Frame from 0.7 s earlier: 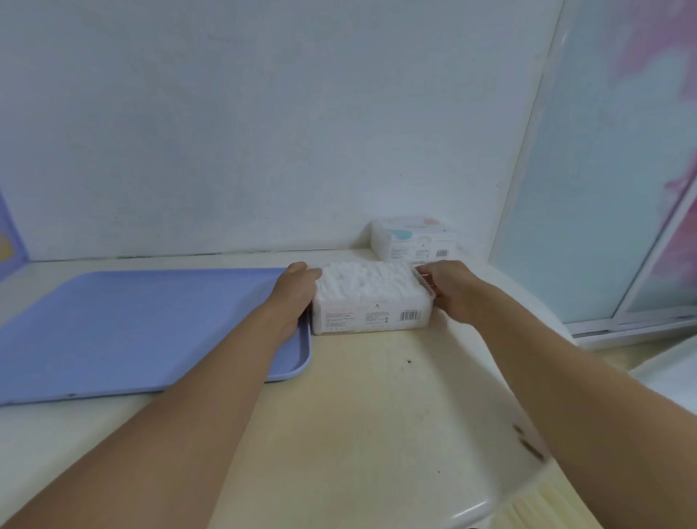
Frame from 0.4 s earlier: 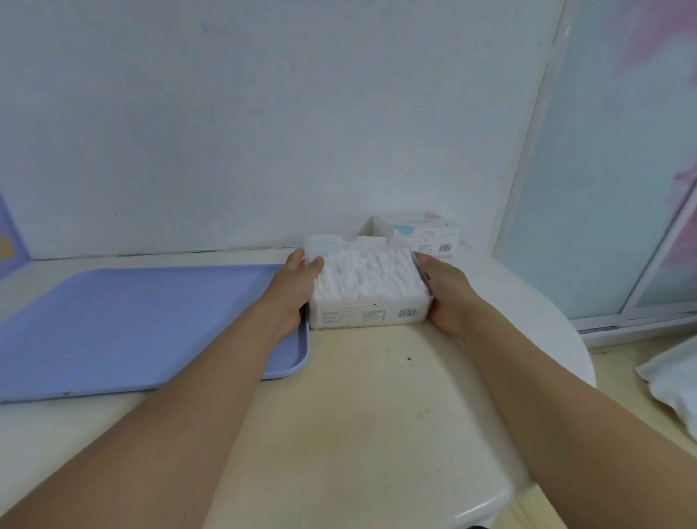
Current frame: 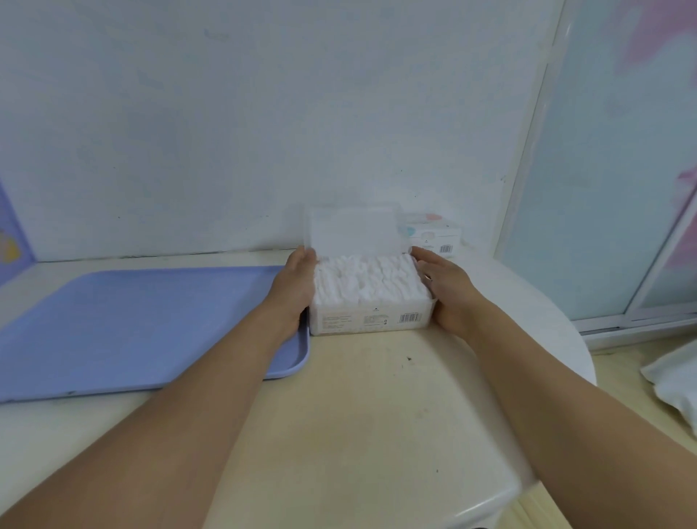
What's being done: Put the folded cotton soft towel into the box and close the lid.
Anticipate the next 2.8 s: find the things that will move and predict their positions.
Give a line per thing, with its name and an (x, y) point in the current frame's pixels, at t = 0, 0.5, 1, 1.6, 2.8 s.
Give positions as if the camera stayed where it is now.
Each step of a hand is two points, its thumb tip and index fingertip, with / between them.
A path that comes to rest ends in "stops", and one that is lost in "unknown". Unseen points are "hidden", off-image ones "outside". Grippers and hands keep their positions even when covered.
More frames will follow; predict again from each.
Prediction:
white cotton towel box with hinged lid: (369, 292) (371, 292) (368, 294) (363, 289) (331, 244)
blue plastic tray: (147, 325) (147, 325) (147, 325) (139, 325) (127, 301)
left hand: (312, 249)/(318, 253) (320, 249)/(337, 259) (314, 283)/(321, 283) (314, 385)/(316, 265) (294, 289)/(302, 257)
right hand: (419, 276)/(400, 254) (417, 249)/(399, 255) (395, 272)/(400, 252) (373, 300)/(380, 263) (340, 261)/(346, 222)

